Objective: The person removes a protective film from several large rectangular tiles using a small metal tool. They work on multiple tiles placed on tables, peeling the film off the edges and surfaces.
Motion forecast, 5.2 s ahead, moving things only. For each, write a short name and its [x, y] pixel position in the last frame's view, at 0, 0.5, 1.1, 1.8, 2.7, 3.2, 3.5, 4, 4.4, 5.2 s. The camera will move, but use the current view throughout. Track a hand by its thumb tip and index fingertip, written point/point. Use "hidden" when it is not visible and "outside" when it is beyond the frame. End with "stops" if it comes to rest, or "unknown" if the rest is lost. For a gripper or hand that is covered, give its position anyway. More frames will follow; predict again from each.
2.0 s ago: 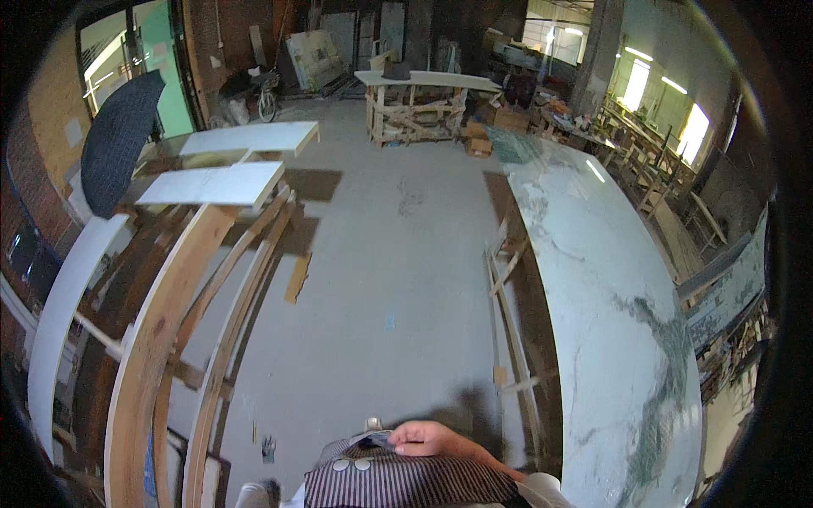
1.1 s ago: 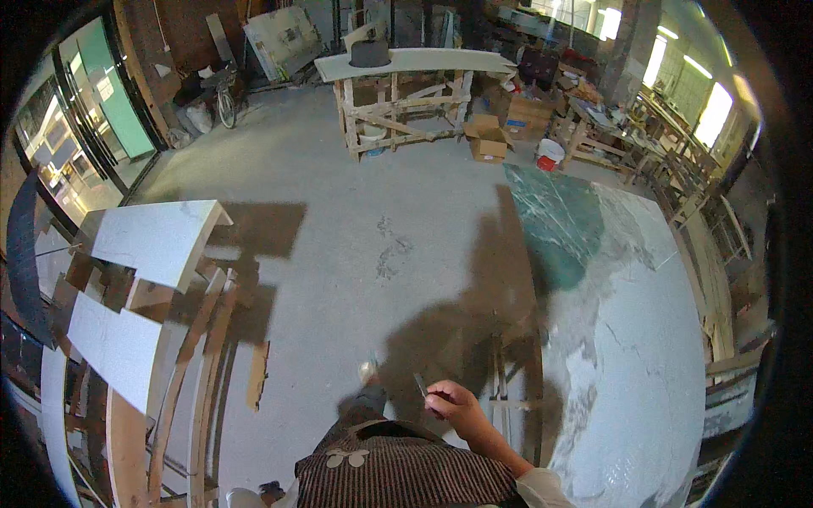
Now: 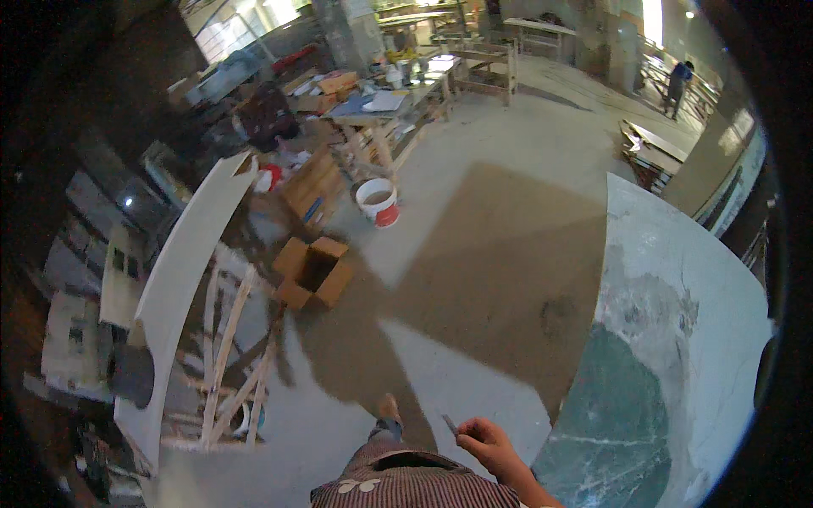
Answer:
small metal blade: [452, 427] [459, 282] [486, 151] [494, 91] [433, 88] [427, 89] [430, 91] [443, 94] [423, 90] [438, 94]
left hand: [326, 464]/[329, 471] [363, 255]/[360, 262] [379, 233]/[377, 241] [443, 113]/[441, 118] [437, 109]/[439, 115] [435, 108]/[436, 114] stops
right hand: [458, 439]/[459, 432] [458, 291]/[461, 289] [472, 143]/[473, 146] [494, 91]/[495, 92] [437, 86]/[431, 86] [432, 88]/[426, 89] [435, 90]/[429, 91] [448, 91]/[442, 93] [429, 90]/[422, 90] [443, 90]/[436, 92]

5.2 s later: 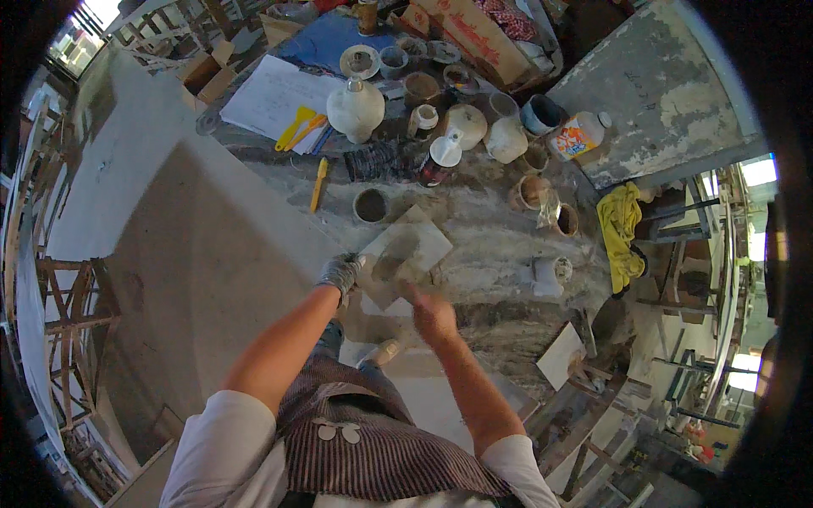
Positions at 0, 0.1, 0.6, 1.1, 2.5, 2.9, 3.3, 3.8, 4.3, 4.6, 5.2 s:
small metal blade: [403, 284] [442, 260] [392, 277] [425, 236] [381, 284] [380, 327] [432, 366] [445, 398] [454, 446] [467, 480] outside
left hand: [364, 257]/[362, 257] [366, 257]/[364, 258] [369, 256]/[367, 259] [370, 257]/[367, 259] [367, 253]/[367, 261] [367, 253]/[368, 261] [366, 330]/[369, 338] [445, 396]/[440, 395] [466, 440]/[462, 435] [494, 463]/[489, 459] [513, 501]/[506, 502]
right hand: [418, 304]/[410, 280] [437, 284]/[436, 257] [408, 297]/[398, 276] [431, 257]/[428, 234] [401, 289]/[389, 269] [399, 343]/[385, 324] [422, 381]/[435, 361] [439, 402]/[450, 398] [452, 451]/[449, 448] [457, 488]/[453, 483] outside

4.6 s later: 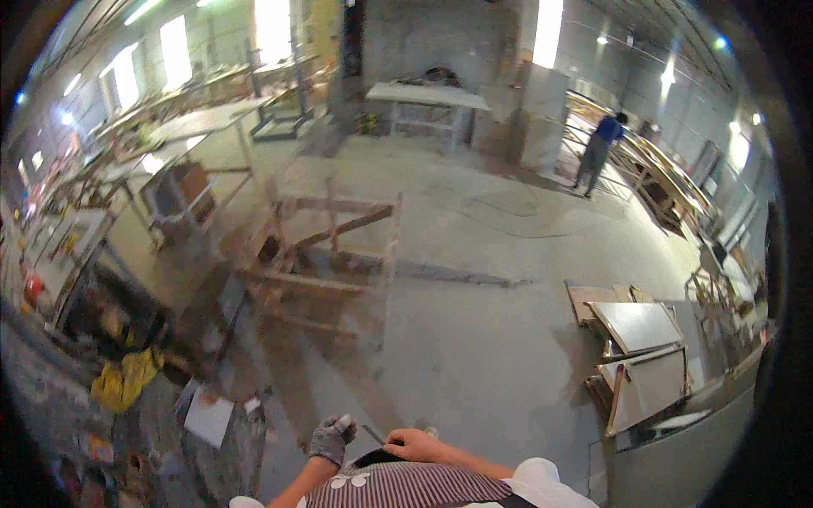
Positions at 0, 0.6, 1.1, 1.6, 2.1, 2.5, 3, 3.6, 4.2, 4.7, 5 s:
small metal blade: [375, 436] [475, 320] [492, 235] [447, 168] [413, 147] [386, 129] [339, 111] [298, 100] [259, 106] [233, 106] [228, 104]
left hand: [345, 416]/[346, 420] [409, 308]/[411, 319] [429, 223]/[433, 230] [404, 186]/[411, 191] [379, 166]/[385, 171] [350, 154]/[355, 158] [314, 127]/[319, 129] [275, 111]/[281, 112] [241, 115]/[246, 117] [216, 127]/[216, 133] [204, 152]/[200, 156]
right hand: [386, 444]/[389, 443] [475, 331]/[475, 336] [488, 241]/[490, 247] [451, 170]/[452, 175] [415, 150]/[416, 154] [389, 131]/[390, 134] [342, 112]/[343, 116] [300, 98]/[302, 99] [262, 106]/[263, 108] [236, 104]/[237, 107] [229, 103]/[231, 106]

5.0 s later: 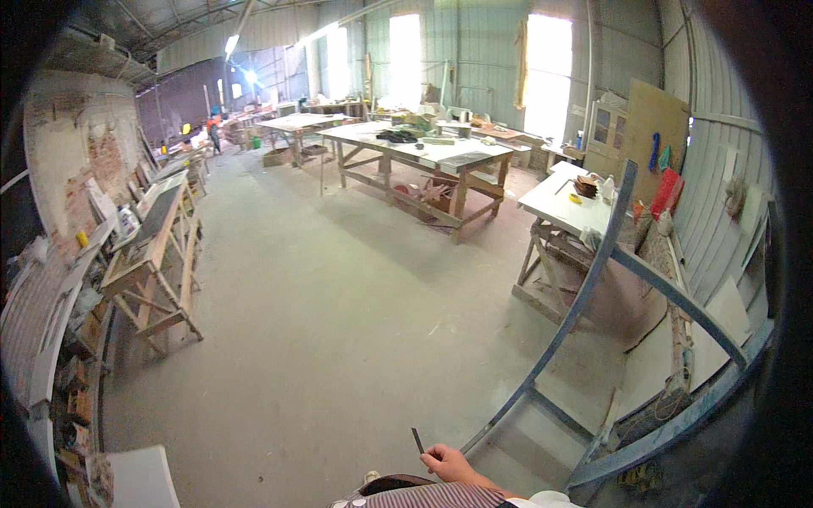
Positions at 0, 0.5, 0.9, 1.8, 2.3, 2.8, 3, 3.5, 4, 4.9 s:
small metal blade: [418, 441] [428, 347] [416, 266] [484, 215] [484, 175] [492, 165] stops
left hand: [296, 493]/[286, 487] [327, 370]/[321, 373] [340, 327]/[337, 335] [435, 184]/[434, 186] [448, 167]/[448, 169] [470, 163]/[470, 163] [478, 160]/[478, 158] [484, 163]/[483, 163] stops
right hand: [419, 457]/[422, 458] [433, 361]/[436, 364] [422, 272]/[424, 275] [482, 217]/[484, 220] [487, 176]/[488, 178] [495, 165]/[495, 167] [495, 160]/[495, 162] [490, 162]/[490, 165] stops

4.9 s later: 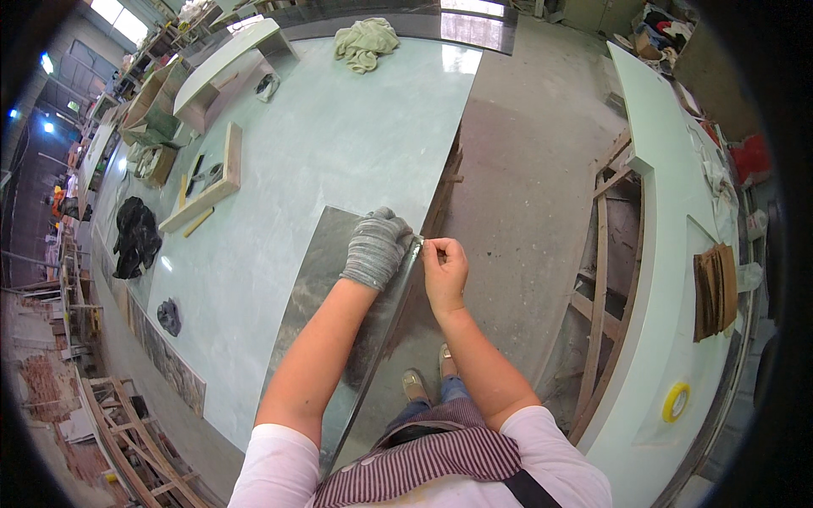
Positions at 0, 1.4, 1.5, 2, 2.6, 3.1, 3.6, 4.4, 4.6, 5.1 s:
small metal blade: [418, 239] [403, 283] [402, 287] [396, 307] [382, 337] [375, 360] [364, 381] [352, 415] [349, 421] [341, 442]
left hand: [406, 236]/[403, 231] [392, 279]/[390, 272] [390, 282]/[388, 276] [385, 304]/[381, 297] [372, 334]/[369, 324] [365, 355]/[363, 346] [355, 380]/[352, 370] [344, 410]/[340, 402] [341, 417]/[337, 409] [334, 440]/[330, 433]
right hand: [427, 242]/[430, 246] [413, 285]/[417, 287] [412, 288]/[416, 291] [405, 310]/[409, 312] [392, 337]/[397, 339] [383, 361]/[388, 362] [373, 383]/[378, 385] [359, 417]/[364, 419] [357, 423]/[362, 425] [349, 445]/[355, 446]

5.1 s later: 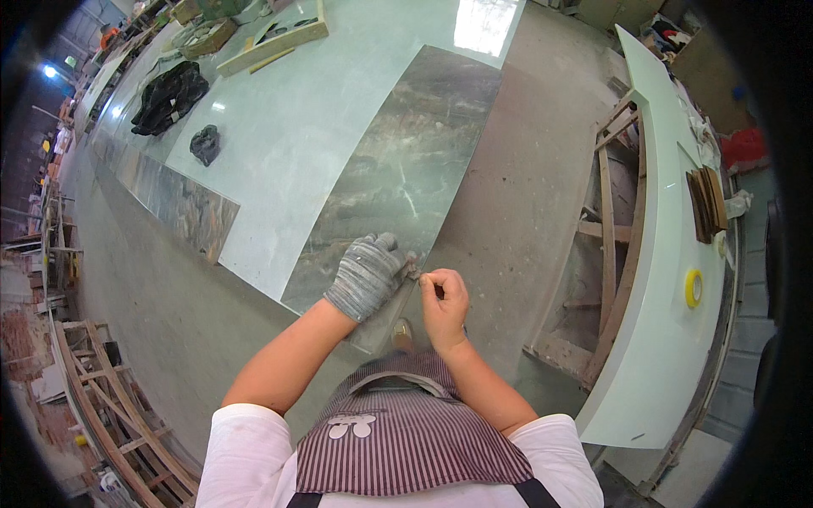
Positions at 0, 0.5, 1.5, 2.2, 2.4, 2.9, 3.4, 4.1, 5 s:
small metal blade: [414, 274] [401, 306] [377, 354] [460, 306] [445, 320] [482, 256] [507, 106] [483, 82] [484, 83]
left hand: [406, 269]/[401, 262] [391, 301]/[386, 293] [365, 350]/[366, 341] [390, 342]/[386, 319] [432, 312]/[428, 296] [479, 258]/[475, 249] [506, 95]/[495, 89] [489, 70]/[476, 67] [483, 72]/[475, 70]
right hand: [422, 279]/[429, 282] [410, 310]/[417, 312] [385, 361]/[391, 360] [479, 325]/[478, 328] [459, 327]/[460, 324] [485, 267]/[489, 258] [517, 114]/[518, 110] [485, 90]/[486, 89] [484, 93]/[486, 91]

